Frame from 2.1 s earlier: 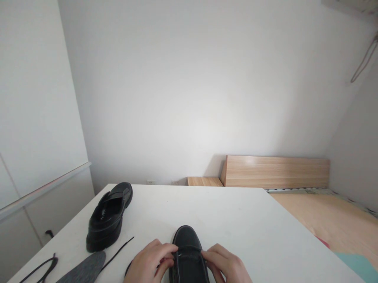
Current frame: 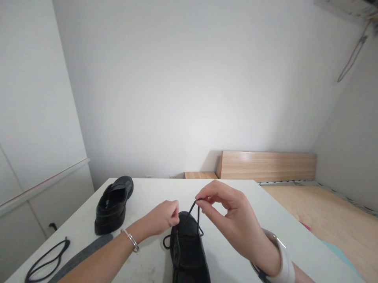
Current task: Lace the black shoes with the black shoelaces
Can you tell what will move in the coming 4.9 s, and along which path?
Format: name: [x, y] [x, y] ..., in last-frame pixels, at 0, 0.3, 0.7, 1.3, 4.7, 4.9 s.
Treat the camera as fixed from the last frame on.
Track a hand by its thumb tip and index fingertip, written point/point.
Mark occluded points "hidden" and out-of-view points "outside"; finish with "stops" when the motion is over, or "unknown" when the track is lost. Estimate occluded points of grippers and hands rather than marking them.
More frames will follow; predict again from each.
black leather shoe: [189, 253] [190, 257] [192, 258] [192, 261] [187, 243] [187, 244]
black shoelace: [198, 211] [217, 201] [209, 182] [231, 184] [192, 231] [191, 232]
left hand: [181, 218]/[176, 217] [193, 220]/[188, 225] [203, 258]/[198, 233] [201, 254]/[195, 218] unknown
right hand: [200, 200]/[197, 203] [231, 184]/[233, 184] [219, 153]/[223, 150] [246, 143]/[265, 137] [213, 252]/[195, 245] [207, 245]/[195, 247]

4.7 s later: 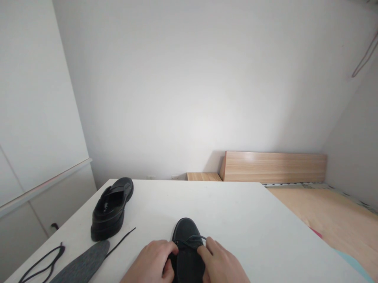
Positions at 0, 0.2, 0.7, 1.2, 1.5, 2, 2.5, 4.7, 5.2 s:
black leather shoe: [188, 255] [188, 257] [188, 256] [186, 254] [186, 271] [186, 271] [186, 271] [185, 255] [185, 257]
black shoelace: [194, 240] [193, 241] [195, 240] [199, 240] [206, 241] [210, 239] [197, 238] [191, 250] [189, 251]
right hand: [217, 266]/[198, 256] [211, 257]/[198, 258] [206, 257]/[201, 262] [183, 261]/[189, 270] [216, 217]/[208, 225] [223, 198]/[218, 205] [204, 200]/[201, 199] [211, 261]/[202, 270] unknown

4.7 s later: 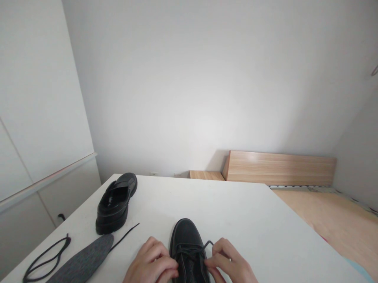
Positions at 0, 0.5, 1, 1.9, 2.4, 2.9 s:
black leather shoe: [189, 255] [189, 256] [189, 258] [194, 276] stops
black shoelace: [195, 250] [193, 250] [190, 251] [210, 250] [200, 263] [200, 258]

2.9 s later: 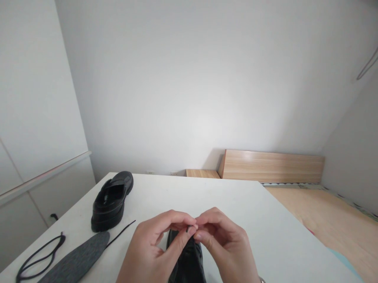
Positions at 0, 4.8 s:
right hand: [194, 231]/[194, 224] [195, 240]/[187, 247]

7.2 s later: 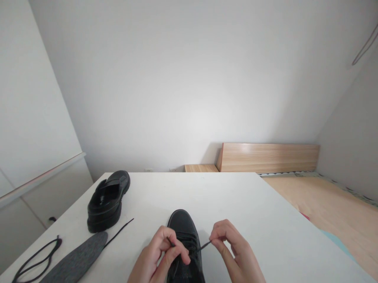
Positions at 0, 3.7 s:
black leather shoe: [184, 248] [258, 222]
black shoelace: [198, 249] [249, 202]
black leather shoe: [108, 201] [121, 204]
left hand: [182, 238]/[180, 246] [123, 231]/[125, 230]
right hand: [215, 237]/[213, 249] [268, 239]/[266, 233]

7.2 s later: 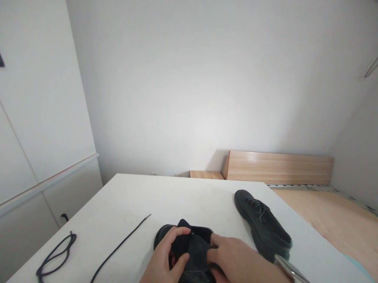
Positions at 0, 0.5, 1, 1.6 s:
left hand: [184, 255]/[188, 232] [182, 261]/[188, 233] stops
right hand: [218, 269]/[210, 271] [199, 274]/[190, 276] [211, 276]/outside [206, 266]/[202, 267]

